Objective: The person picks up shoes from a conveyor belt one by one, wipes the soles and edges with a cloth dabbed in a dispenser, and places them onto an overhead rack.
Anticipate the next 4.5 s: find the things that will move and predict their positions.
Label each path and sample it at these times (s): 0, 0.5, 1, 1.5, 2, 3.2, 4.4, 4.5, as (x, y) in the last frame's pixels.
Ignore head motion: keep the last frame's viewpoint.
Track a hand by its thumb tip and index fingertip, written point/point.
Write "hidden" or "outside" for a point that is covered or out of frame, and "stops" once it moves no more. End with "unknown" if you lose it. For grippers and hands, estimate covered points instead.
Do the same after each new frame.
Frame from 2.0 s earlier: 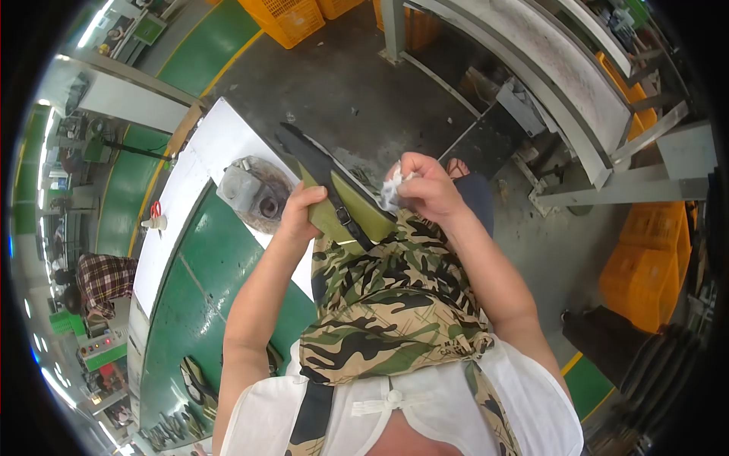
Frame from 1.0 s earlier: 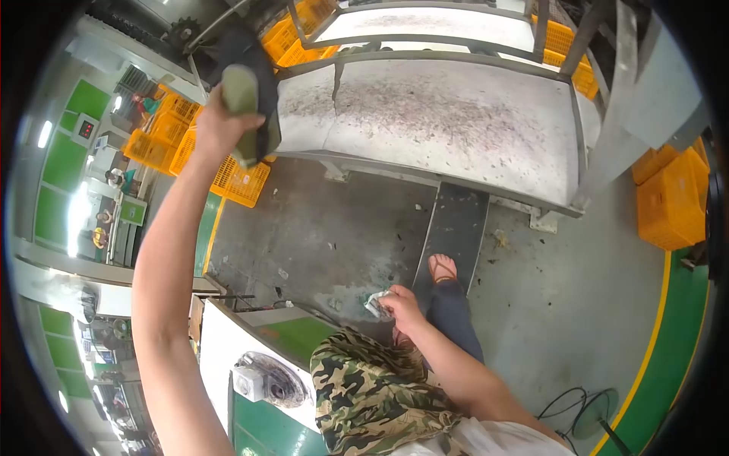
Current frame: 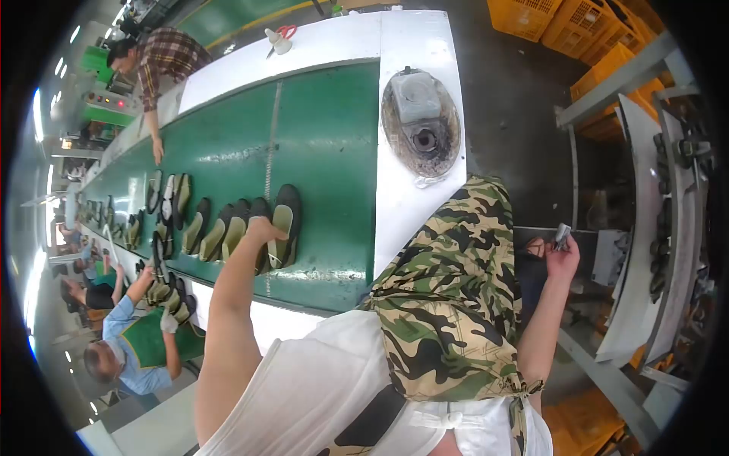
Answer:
crumpled white wiping cloth: (562, 236) (477, 171) (498, 190) (582, 178) (574, 211) (575, 240) (542, 182) (513, 162)
olive and black shoe: (284, 226) (311, 194) (437, 197) (512, 208) (528, 238) hidden hidden hidden
olive and black shoe: (259, 219) (259, 219) (259, 219) hidden hidden hidden (281, 229) (292, 213)
left hand: (282, 236)/(268, 228) (315, 213)/(317, 190) (457, 219)/(465, 181) (489, 246)/(511, 208) (518, 249)/(535, 230) unknown
right hand: (569, 234)/(565, 229) (485, 172)/(490, 170) (501, 188)/(505, 189) (588, 180)/(594, 186) (578, 221)/(586, 227) (577, 242)/(577, 245) (550, 179)/(548, 177) (521, 161)/(523, 160)

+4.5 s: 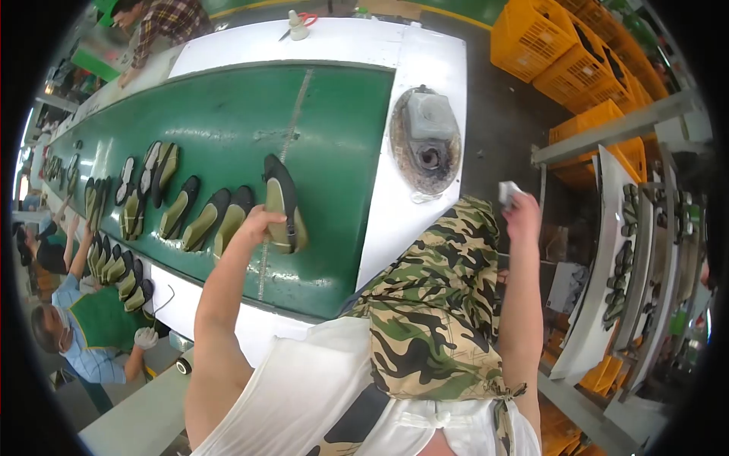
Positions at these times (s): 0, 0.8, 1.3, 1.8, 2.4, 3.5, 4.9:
crumpled white wiping cloth: (508, 193) (521, 212) (571, 186) (540, 252) (545, 281) (534, 284) (534, 277)
olive and black shoe: (284, 206) (483, 208) (508, 241) (509, 247) (544, 244) (705, 276) hidden
left hand: (284, 222)/(284, 214) (483, 238)/(496, 202) (497, 263)/(512, 228) (515, 246)/(515, 235) (555, 249)/(552, 230) unknown
right hand: (516, 193)/(517, 193) (525, 208)/(528, 212) (573, 193)/(577, 200) (543, 259)/(549, 263) (546, 283)/(548, 286) (536, 285)/(537, 289) (538, 283)/(537, 281)

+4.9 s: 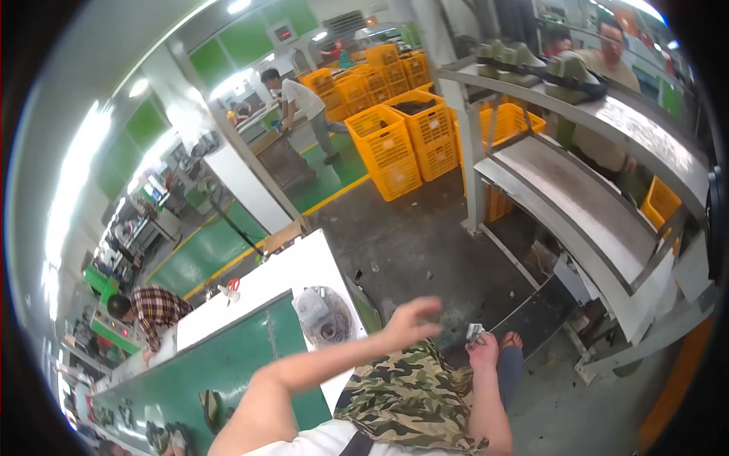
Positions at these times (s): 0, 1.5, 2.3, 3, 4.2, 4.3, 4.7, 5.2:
crumpled white wiping cloth: (474, 333) (377, 314) (387, 318) (387, 315) (379, 284) (381, 284) (388, 283) (395, 292)
left hand: (439, 329)/(441, 304) (382, 322)/(383, 319) (393, 325)/(393, 324) (395, 323)/(393, 325) (380, 300)/(380, 292) (382, 301)/(382, 293) (389, 300)/(389, 292) (369, 333)/(367, 313)
right hand: (482, 333)/(482, 332) (257, 405)/(252, 399) (224, 431)/(207, 422) (240, 432)/(221, 420) (393, 294)/(389, 289) (396, 293)/(391, 289) (402, 294)/(395, 290) (405, 297)/(402, 294)

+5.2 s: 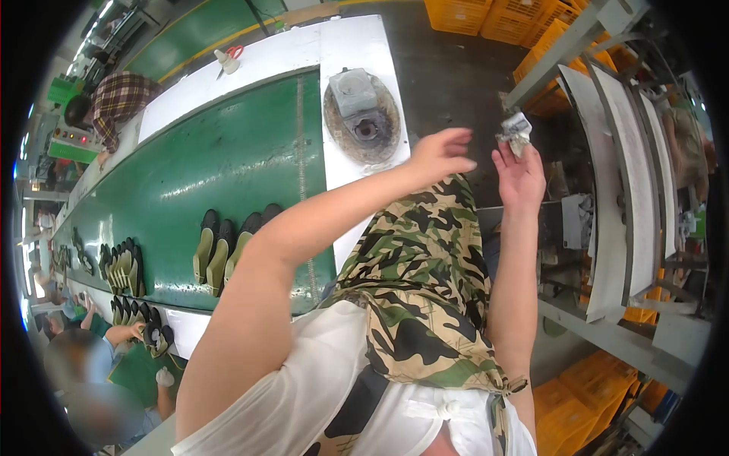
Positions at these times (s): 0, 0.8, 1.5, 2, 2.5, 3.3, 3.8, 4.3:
crumpled white wiping cloth: (515, 131) (372, 122) (361, 129) (371, 129) (418, 135) (534, 118) (521, 161) (531, 215)
olive and black shoe: (269, 217) (275, 242) (276, 215) (280, 154) (367, 153) (531, 182) (542, 210) (546, 197)
left hand: (465, 163)/(464, 134) (284, 269)/(266, 257) (285, 240)/(289, 230) (312, 186)/(301, 162) (371, 170)/(370, 136) (464, 214)/(479, 176) (484, 196)/(488, 191) (487, 161)/(492, 163)
right hand: (527, 146)/(521, 139) (377, 124)/(382, 122) (368, 132)/(369, 130) (377, 129)/(384, 130) (420, 135)/(427, 137) (540, 123)/(548, 128) (526, 170)/(535, 173) (531, 219)/(538, 221)

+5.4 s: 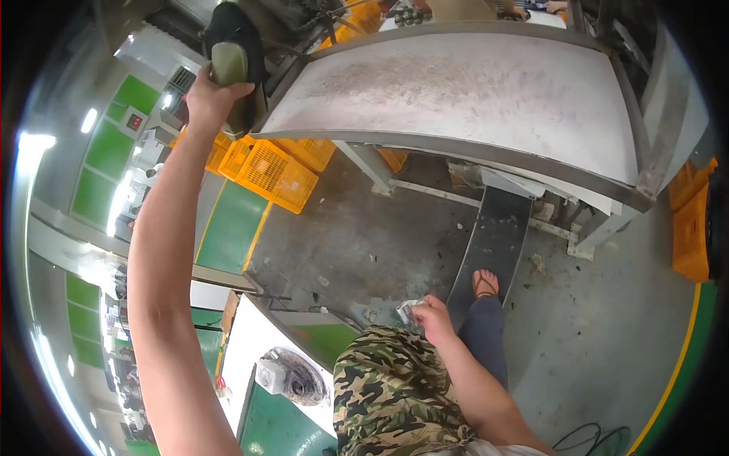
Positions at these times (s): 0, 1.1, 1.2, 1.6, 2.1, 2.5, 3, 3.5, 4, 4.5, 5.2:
crumpled white wiping cloth: (409, 310) (390, 321) (374, 325) (352, 334) (339, 357) (307, 395) (301, 401) (266, 399) (272, 394) (339, 412) (396, 339)
olive and black shoe: (235, 66) hidden hidden hidden hidden hidden hidden hidden hidden hidden (211, 54)
olive and black shoe: hidden outside outside outside outside (265, 447) (279, 437) (280, 427) (279, 443) (286, 417) (176, 257)
left hand: (246, 85)/(213, 68) outside outside outside outside (292, 451)/(281, 439) (318, 434)/(305, 423) (321, 436)/(305, 414) (303, 445)/(311, 423) (291, 422)/(302, 399) (193, 284)/(180, 258)
right hand: (414, 308)/(419, 308) (393, 315)/(389, 316) (375, 320)/(373, 320) (352, 329)/(350, 328) (339, 352)/(342, 349) (305, 392)/(308, 388) (298, 400)/(303, 397) (266, 398)/(271, 394) (277, 392)/(279, 391) (340, 409)/(343, 404) (400, 336)/(404, 334)

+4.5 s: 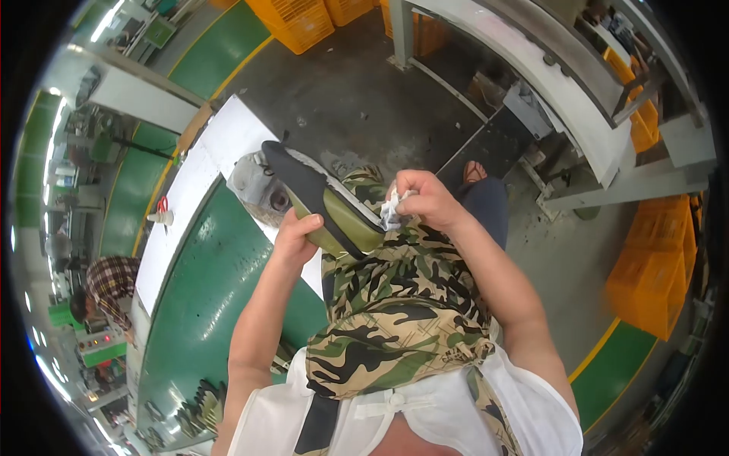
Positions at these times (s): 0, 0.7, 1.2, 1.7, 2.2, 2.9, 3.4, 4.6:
crumpled white wiping cloth: (393, 209) (442, 161) (460, 154) (446, 159) (430, 161) (380, 170) (318, 195) (305, 145)
olive and black shoe: (325, 202) outside hidden hidden hidden hidden hidden hidden
olive and black shoe: (258, 333) (258, 333) (258, 333) (258, 333) (286, 333) (280, 312) (272, 233) (338, 219)
left hand: (319, 217)/(328, 193) outside unknown
right hand: (397, 205)/(404, 198) (447, 159)/(449, 159) (463, 154)/(468, 157) (451, 158)/(457, 159) (436, 157)/(434, 156) (381, 163)/(385, 162) (318, 192)/(327, 189) (313, 143)/(325, 143)

